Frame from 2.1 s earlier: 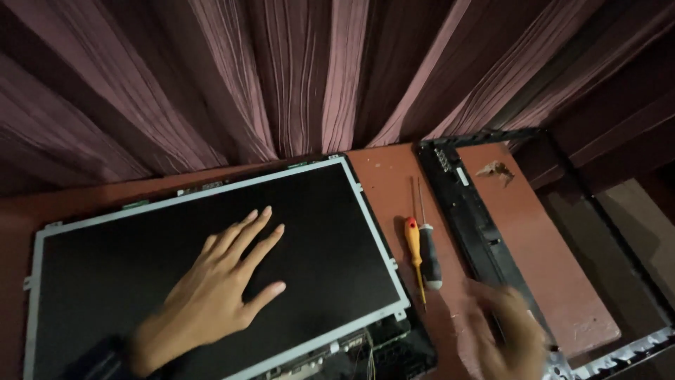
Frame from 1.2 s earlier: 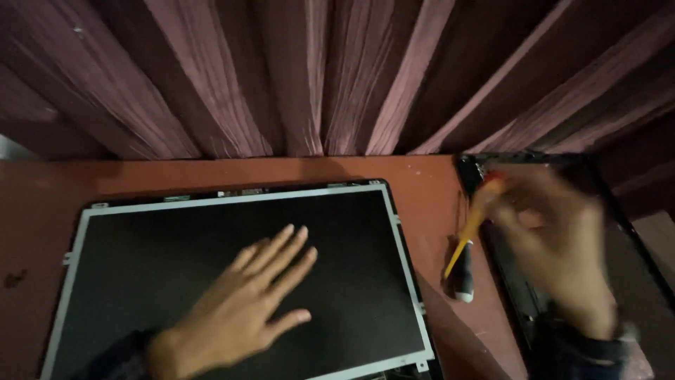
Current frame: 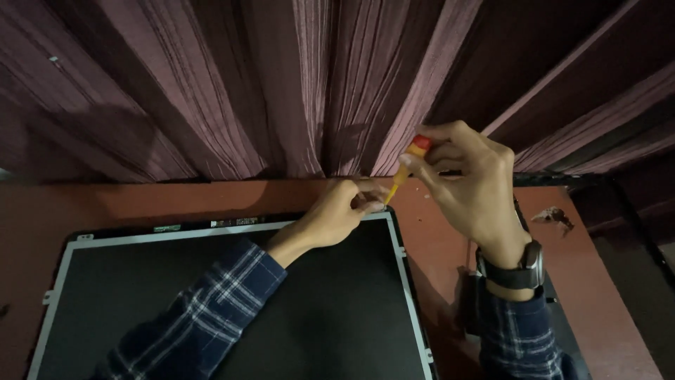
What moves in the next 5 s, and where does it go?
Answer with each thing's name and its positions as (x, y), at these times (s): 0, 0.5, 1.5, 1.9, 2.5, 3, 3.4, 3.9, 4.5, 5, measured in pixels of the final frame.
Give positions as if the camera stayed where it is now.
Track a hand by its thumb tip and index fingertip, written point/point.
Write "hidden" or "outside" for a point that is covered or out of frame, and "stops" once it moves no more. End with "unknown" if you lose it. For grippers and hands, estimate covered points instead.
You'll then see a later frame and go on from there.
right hand: (401, 159)/(419, 136) (392, 162)/(407, 140) (406, 160)/(397, 139) (401, 153)/(401, 140) (413, 150)/(404, 137) (396, 152)/(404, 150) (391, 158)/(398, 152) (398, 156)/(405, 152) (395, 160)/(399, 149) (401, 151)/(404, 143)

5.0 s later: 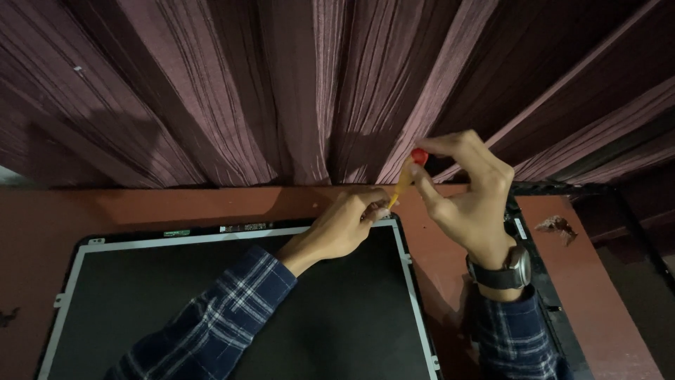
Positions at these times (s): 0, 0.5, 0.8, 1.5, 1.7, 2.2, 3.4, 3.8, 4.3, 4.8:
right hand: (412, 159)/(415, 151) (416, 158)/(418, 156) (400, 165)/(418, 169) (405, 161)/(422, 162) (421, 162)/(417, 153) (408, 163)/(412, 148) (411, 160)/(410, 143) (409, 162)/(414, 146) (410, 162)/(420, 148) (409, 162)/(421, 148)

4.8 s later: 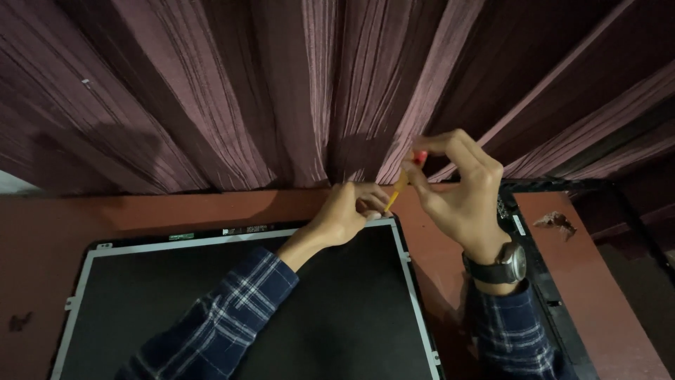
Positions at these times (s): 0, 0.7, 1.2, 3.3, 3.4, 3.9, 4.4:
yellow screwdriver with red cap: (404, 178) (403, 176) (401, 174) hidden (207, 177) (62, 213) (60, 214)
left hand: (385, 216)/(394, 206) (385, 216)/(392, 196) (384, 214)/(391, 199) outside outside (109, 234)/(113, 220) (101, 240)/(107, 234)

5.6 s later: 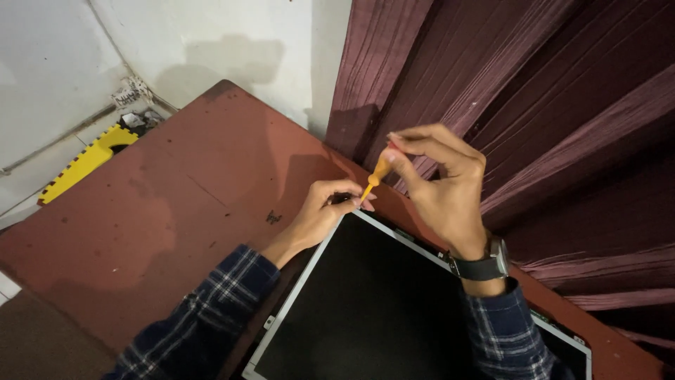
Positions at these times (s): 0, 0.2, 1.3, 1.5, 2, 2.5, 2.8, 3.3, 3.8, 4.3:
yellow screwdriver with red cap: (380, 172) (380, 168) (383, 174) (380, 170) (382, 167) (377, 171) (379, 174) (386, 172) (402, 165) (396, 167)
right hand: (380, 151)/(391, 142) (392, 145)/(391, 138) (377, 156)/(401, 145) (381, 152)/(388, 139) (386, 149)/(394, 133) (374, 157)/(388, 142) (379, 154)/(395, 152) (386, 152)/(396, 146) (403, 150)/(408, 144) (399, 150)/(393, 142)

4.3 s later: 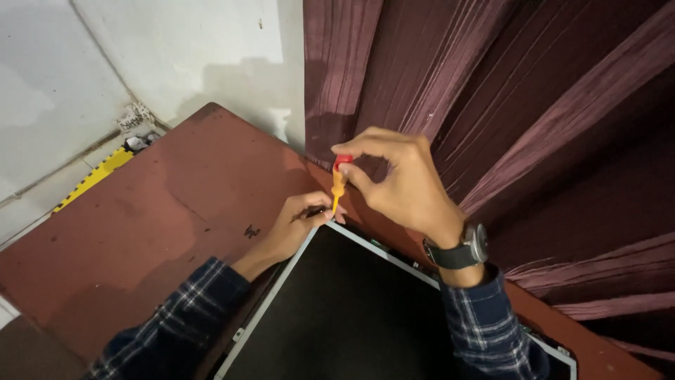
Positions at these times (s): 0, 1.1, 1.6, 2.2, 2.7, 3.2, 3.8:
yellow screwdriver with red cap: (339, 183) (338, 184) (342, 182) hidden hidden (336, 160) hidden
left hand: (338, 212)/(339, 215) (340, 215)/(340, 214) (340, 212)/(339, 217) (338, 208)/(341, 207) (318, 208)/(308, 225) (313, 215)/(302, 225) (333, 211)/(345, 198)
right hand: (342, 167)/(333, 160) (341, 172)/(340, 166) (349, 166)/(337, 159) (352, 157)/(355, 151) (350, 175)/(351, 172) (330, 206)/(339, 197) (352, 157)/(357, 171)

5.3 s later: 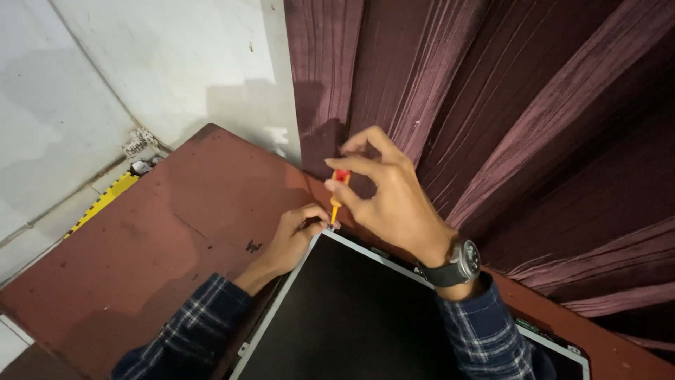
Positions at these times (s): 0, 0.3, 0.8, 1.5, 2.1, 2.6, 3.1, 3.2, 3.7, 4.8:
right hand: (334, 183)/(327, 165) (341, 176)/(334, 152) (339, 176)/(334, 167) (328, 181)/(332, 183) (330, 185)/(332, 182) (327, 186)/(330, 184) (329, 181)/(328, 167) (328, 182)/(328, 169) (324, 188)/(322, 179) (335, 175)/(327, 161)

